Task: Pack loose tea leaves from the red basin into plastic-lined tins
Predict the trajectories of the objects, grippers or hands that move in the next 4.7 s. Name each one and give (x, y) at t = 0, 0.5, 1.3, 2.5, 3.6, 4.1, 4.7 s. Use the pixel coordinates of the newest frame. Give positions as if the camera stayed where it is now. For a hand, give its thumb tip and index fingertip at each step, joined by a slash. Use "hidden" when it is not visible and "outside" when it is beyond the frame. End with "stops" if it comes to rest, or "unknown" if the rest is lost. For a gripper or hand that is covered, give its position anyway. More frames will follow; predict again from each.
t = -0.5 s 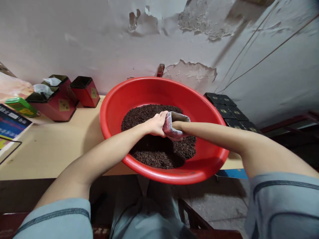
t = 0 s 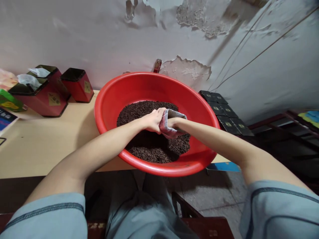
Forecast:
red tea tin with plastic liner: (169, 123) (171, 123) (154, 98) (151, 108) (151, 107) (162, 113) (162, 116)
left hand: (159, 132)/(167, 112) (160, 131)/(169, 112) (146, 111)/(147, 82) (140, 121)/(146, 95) (142, 117)/(145, 93) (156, 125)/(159, 101) (157, 125)/(159, 104)

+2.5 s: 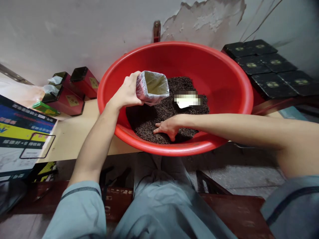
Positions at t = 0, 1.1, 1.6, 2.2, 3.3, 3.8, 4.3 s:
red tea tin with plastic liner: (152, 89) (151, 87) (162, 91) (162, 94) (156, 87) stops
left hand: (143, 105)/(143, 75) (143, 101)/(141, 74) (157, 106)/(157, 79) (158, 107)/(158, 82) (150, 104)/(144, 79) stops
right hand: (174, 142)/(153, 135) (170, 129)/(156, 123) (168, 85)/(160, 75) (165, 83)/(154, 78) (171, 147)/(166, 126) (171, 145)/(168, 132) (171, 140)/(164, 134)

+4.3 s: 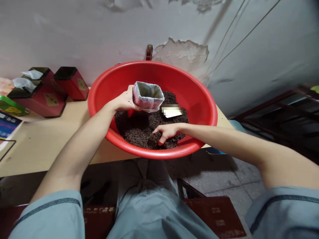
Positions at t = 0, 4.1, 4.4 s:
red tea tin with plastic liner: (148, 98) hidden (162, 107)
right hand: (160, 146)/(152, 141) (163, 99)/(156, 95) (154, 140)/(150, 135)

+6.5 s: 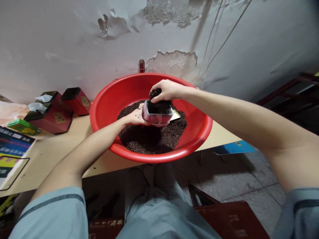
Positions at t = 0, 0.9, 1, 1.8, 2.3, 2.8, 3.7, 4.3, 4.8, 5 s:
right hand: (152, 103)/(150, 99) (160, 145)/(156, 137) (157, 151)/(156, 139) (155, 153)/(153, 151) (158, 111)/(158, 110) (159, 111)/(152, 111) (160, 116)/(157, 119) (157, 124)/(152, 127) (151, 153)/(127, 148) (151, 152)/(130, 151)

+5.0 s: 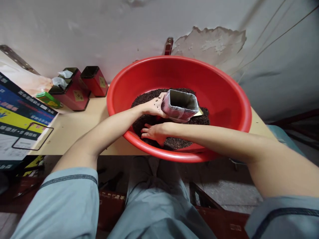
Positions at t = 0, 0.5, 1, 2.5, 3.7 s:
right hand: (163, 145)/(141, 139) (163, 145)/(144, 139) (164, 147)/(145, 139) (183, 103)/(173, 95) (156, 150)/(154, 144)

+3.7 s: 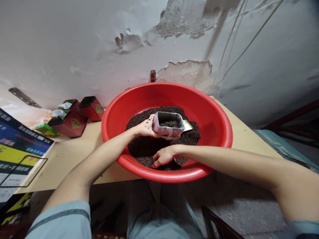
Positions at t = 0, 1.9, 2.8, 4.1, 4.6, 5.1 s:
red tea tin with plastic liner: (168, 126) hidden (154, 105) (168, 123) (167, 122) (166, 122)
right hand: (152, 171)/(151, 164) (164, 105)/(162, 105) (148, 156)/(139, 143) (168, 119)/(161, 111) (163, 114)/(161, 111) (163, 118)/(162, 119)

